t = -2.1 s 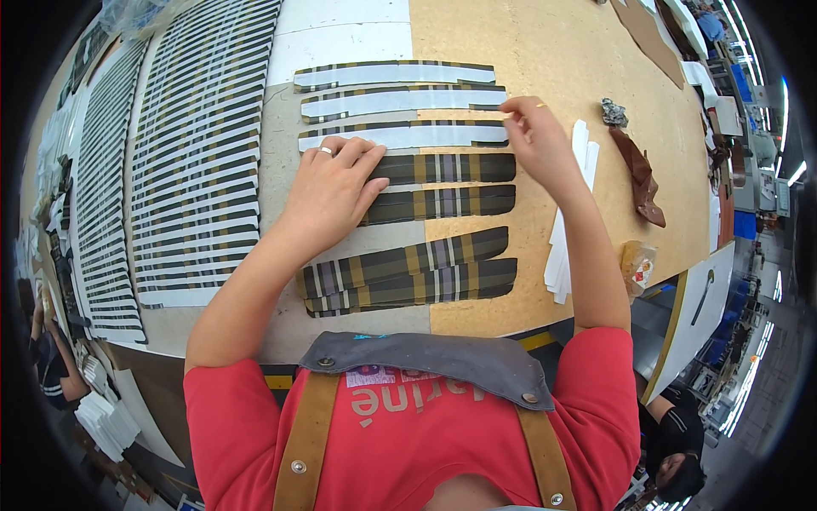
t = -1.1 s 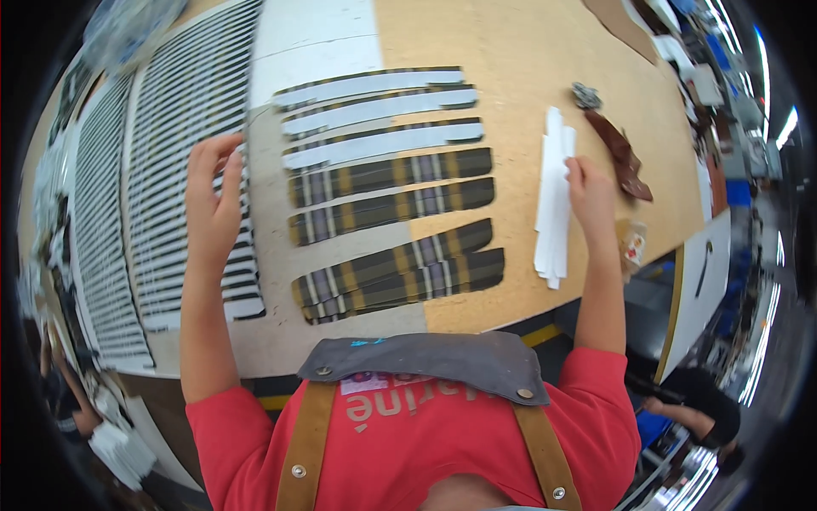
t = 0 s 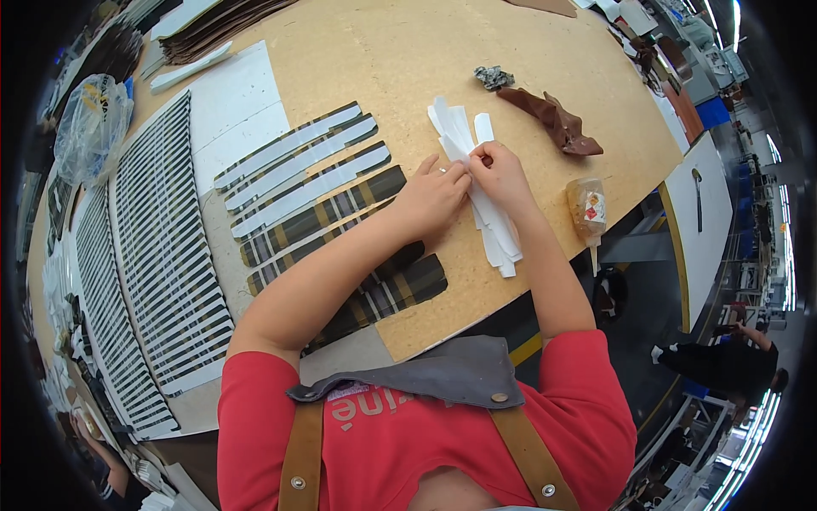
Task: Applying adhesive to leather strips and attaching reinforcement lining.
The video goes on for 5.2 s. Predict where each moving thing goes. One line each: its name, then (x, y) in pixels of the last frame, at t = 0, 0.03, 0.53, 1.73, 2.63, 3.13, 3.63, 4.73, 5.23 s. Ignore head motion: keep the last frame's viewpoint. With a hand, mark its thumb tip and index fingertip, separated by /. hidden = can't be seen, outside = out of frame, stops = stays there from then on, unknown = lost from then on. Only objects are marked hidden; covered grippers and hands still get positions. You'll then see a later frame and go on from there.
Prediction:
white lining strip: (475, 179) (477, 179) (566, 146) (434, 197) (294, 270) (300, 261) (300, 226) (216, 287) (204, 281)
white lining strip: hidden hidden (560, 127) (483, 190) (436, 138) (441, 160) (404, 151) stops
left hand: (458, 198)/(462, 181) (458, 200)/(462, 184) (470, 175)/(469, 164) (389, 162)/(393, 168) (284, 269)/(289, 259) (292, 261)/(297, 246) (250, 242)/(250, 235) (132, 329)/(115, 304) (129, 324)/(116, 305)
right hand: (477, 155)/(478, 157) (479, 154)/(479, 157) (581, 141)/(576, 139) (510, 173)/(496, 165) (437, 145)/(441, 128) (416, 139)/(416, 116) (334, 203)/(341, 199) (315, 232)/(311, 226) (309, 218)/(315, 214)

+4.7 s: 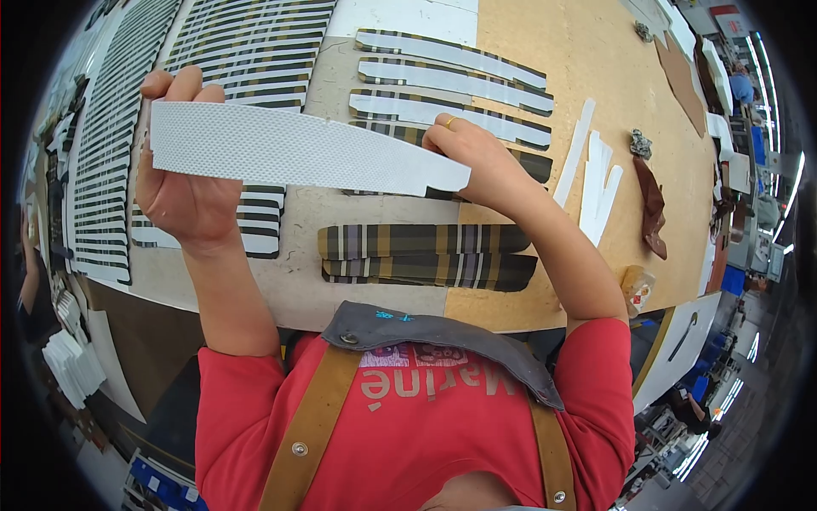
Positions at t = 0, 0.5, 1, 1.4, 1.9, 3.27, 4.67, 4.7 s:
white lining strip: (313, 151) (301, 135) (308, 141) (346, 163) (432, 196) (496, 150) (438, 151) (438, 151)
left hand: (152, 147)/(148, 92) (155, 136)/(152, 94) (153, 140)/(153, 89) (152, 143)/(154, 83) (219, 123)/(230, 51) (407, 96)/(431, 72) (362, 141)/(364, 131) (362, 141)/(364, 132)
right hand: (437, 158)/(438, 151) (446, 142)/(453, 143) (472, 124)/(483, 119) (586, 169)/(578, 160) (601, 201)/(598, 215) (539, 158)/(507, 149) (472, 151)/(486, 152) (472, 151)/(486, 152)

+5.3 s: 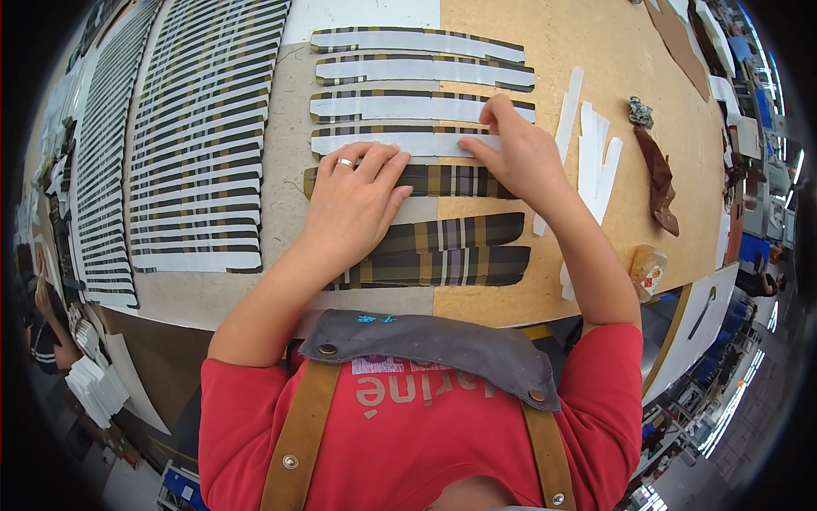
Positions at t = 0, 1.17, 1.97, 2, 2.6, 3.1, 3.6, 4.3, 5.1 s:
white lining strip: (564, 134) (564, 134) (561, 145) (562, 146) (538, 122) (408, 185) (407, 181) (407, 181) (416, 178)
left hand: (398, 189)/(404, 156) (394, 188)/(401, 154) (289, 141)/(303, 126) (284, 139)/(299, 124) (383, 166)/(399, 152) (341, 178)/(336, 167) (332, 179)/(326, 170) (332, 182)/(334, 164) unknown
right hand: (471, 137)/(489, 123) (449, 175)/(431, 152) (563, 146)/(575, 148) (563, 146)/(574, 148) (554, 172)/(560, 166) (452, 176)/(460, 170) (437, 176)/(451, 170) (438, 175)/(449, 171) (512, 178)/(522, 164)

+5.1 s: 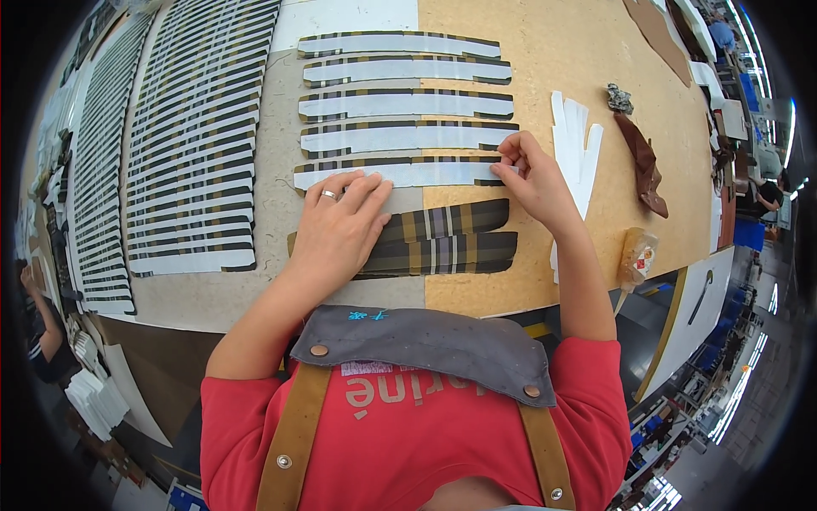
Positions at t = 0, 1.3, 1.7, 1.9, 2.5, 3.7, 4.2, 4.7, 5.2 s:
plaid fabric strip: (400, 43) (400, 43) (400, 43) (400, 43) (400, 43) (400, 43) (400, 43) (405, 38) (418, 62)
right hand: (497, 169)/(505, 155) (518, 197)/(513, 174) (484, 188)/(479, 165) (429, 204)/(430, 179) (502, 171)/(509, 155) (480, 118)/(480, 84) (440, 65)/(440, 35) (474, 47)/(478, 32) (505, 63)/(500, 59)

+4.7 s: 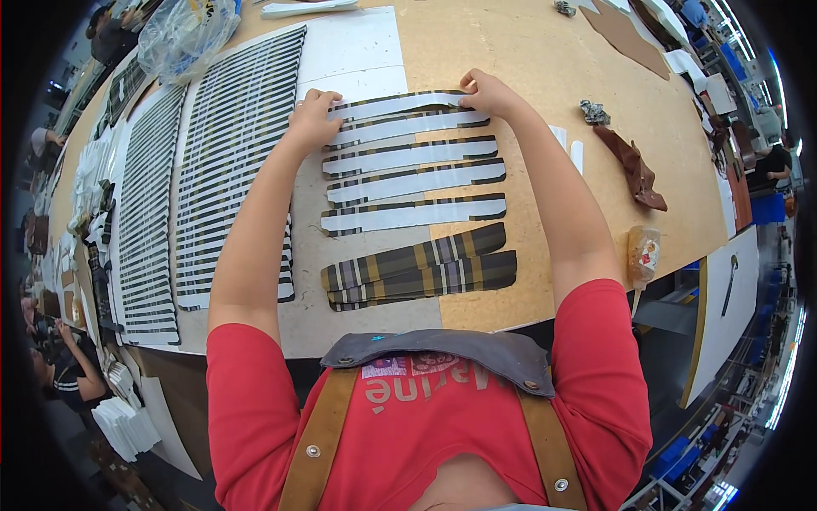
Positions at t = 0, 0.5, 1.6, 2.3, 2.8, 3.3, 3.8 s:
plaid fabric strip: (398, 103) (408, 122) (406, 135) (236, 319) (227, 329) (228, 329) (220, 340)
plaid fabric strip: (408, 125) hidden (406, 122) (232, 299) (227, 314) (227, 314) (222, 325)
left hand: (338, 117)/(336, 98) (327, 135)/(327, 130) (333, 145)/(332, 132) (184, 304)/(181, 292) (188, 305)/(181, 297) (182, 306)/(179, 298) (305, 246)/(308, 230)
right hand: (459, 100)/(461, 85) (484, 108)/(480, 106) (483, 120)/(486, 112) (327, 277)/(337, 274) (306, 290)/(322, 286) (303, 288)/(325, 283) (416, 210)/(412, 194)

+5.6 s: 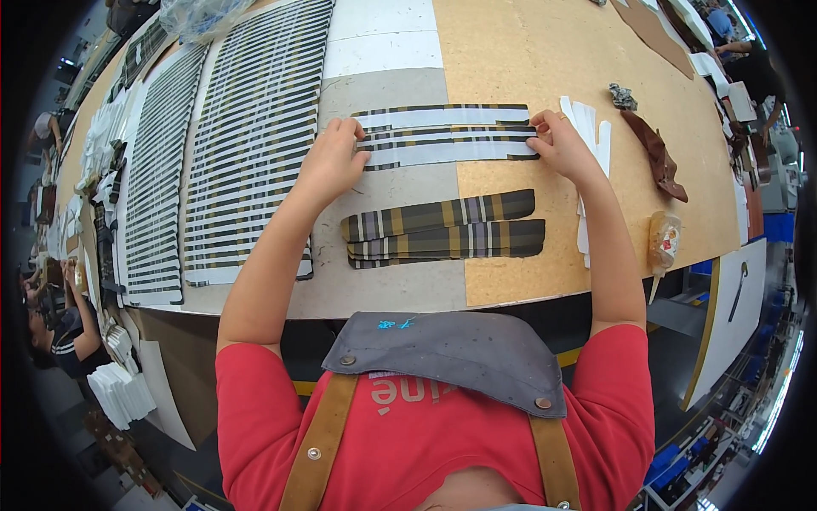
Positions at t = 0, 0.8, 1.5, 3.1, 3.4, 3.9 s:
plaid fabric strip: (442, 116) (442, 116) (442, 116) (347, 179) (256, 273) (246, 307)
plaid fabric strip: (446, 134) (392, 155) (241, 282) (224, 291) stops
plaid fabric strip: (446, 151) (397, 173) (246, 295) (224, 306) stops
white lining strip: (446, 138) (323, 219) (245, 281) (230, 291) stops
white lining strip: (446, 153) (398, 179) (247, 297) (225, 308) stops
left hand: (363, 152)/(356, 136) (304, 180)/(301, 170) (194, 282)/(185, 267) (289, 256)/(262, 217) (202, 279)/(203, 268) (192, 298)/(185, 294)
right hand: (532, 139)/(534, 122) (529, 152)/(533, 146) (316, 276)/(333, 278) (353, 183)/(353, 170) (330, 258)/(315, 234) (312, 300)/(305, 283)

